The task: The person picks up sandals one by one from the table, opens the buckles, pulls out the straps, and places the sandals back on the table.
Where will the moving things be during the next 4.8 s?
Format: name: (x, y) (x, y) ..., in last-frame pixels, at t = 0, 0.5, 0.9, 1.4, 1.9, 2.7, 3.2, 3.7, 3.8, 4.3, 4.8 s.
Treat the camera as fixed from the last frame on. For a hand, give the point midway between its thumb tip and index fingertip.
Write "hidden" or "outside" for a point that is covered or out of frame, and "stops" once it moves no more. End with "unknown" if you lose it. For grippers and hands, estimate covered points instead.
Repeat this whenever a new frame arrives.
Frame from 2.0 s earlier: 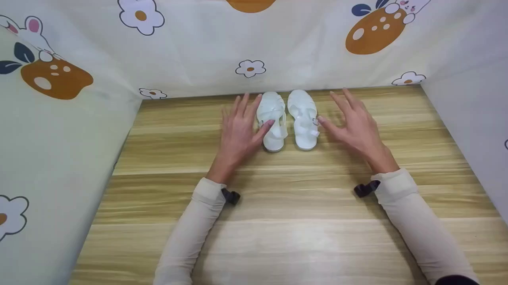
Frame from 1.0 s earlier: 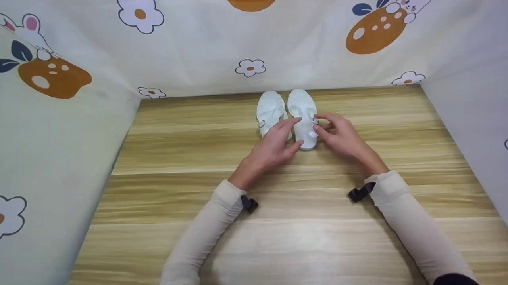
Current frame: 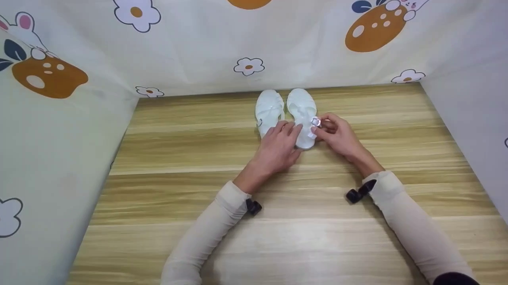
white buckle sandal: (302, 118) (304, 124) (303, 133) (304, 151) (305, 156) stops
left hand: (297, 139) (301, 141) (301, 154) (301, 173) (314, 163) (312, 167) stops
right hand: (310, 129) (315, 134) (316, 146) (319, 165) (320, 168) stops

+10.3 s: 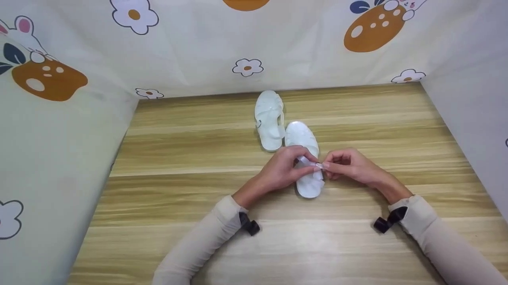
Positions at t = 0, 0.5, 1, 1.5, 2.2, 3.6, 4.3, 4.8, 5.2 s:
white buckle sandal: (305, 158) (305, 159) (306, 159) (306, 160) (306, 160) (307, 159) (308, 140) (310, 123) (312, 117)
left hand: (314, 168) (316, 169) (317, 170) (316, 168) (312, 164) (301, 162) (303, 151) (310, 139) (315, 133)
right hand: (322, 172) (321, 171) (319, 172) (320, 171) (320, 171) (315, 165) (316, 151) (316, 135) (319, 126)

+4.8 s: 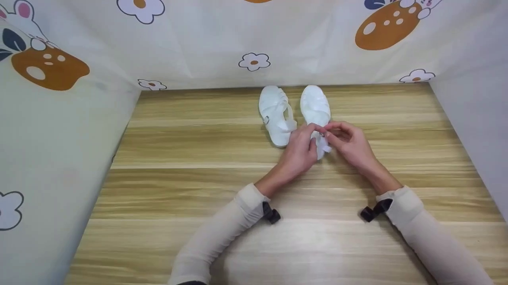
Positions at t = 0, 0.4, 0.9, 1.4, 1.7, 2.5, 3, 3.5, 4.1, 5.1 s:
white buckle sandal: (316, 121) (318, 115) (314, 111) stops
white buckle sandal: (276, 116) (276, 116) (276, 116) (276, 116) (276, 116) (277, 116) (281, 122) (286, 135) (289, 144) (290, 144)
left hand: (316, 138) (321, 131) (315, 122) (320, 118) (289, 110) (265, 120) (271, 129) (276, 142) (279, 151) (277, 154)
right hand: (322, 133) (325, 125) (319, 117) (330, 104) (308, 111) (279, 123) (285, 131) (292, 147) (297, 155) (284, 154)

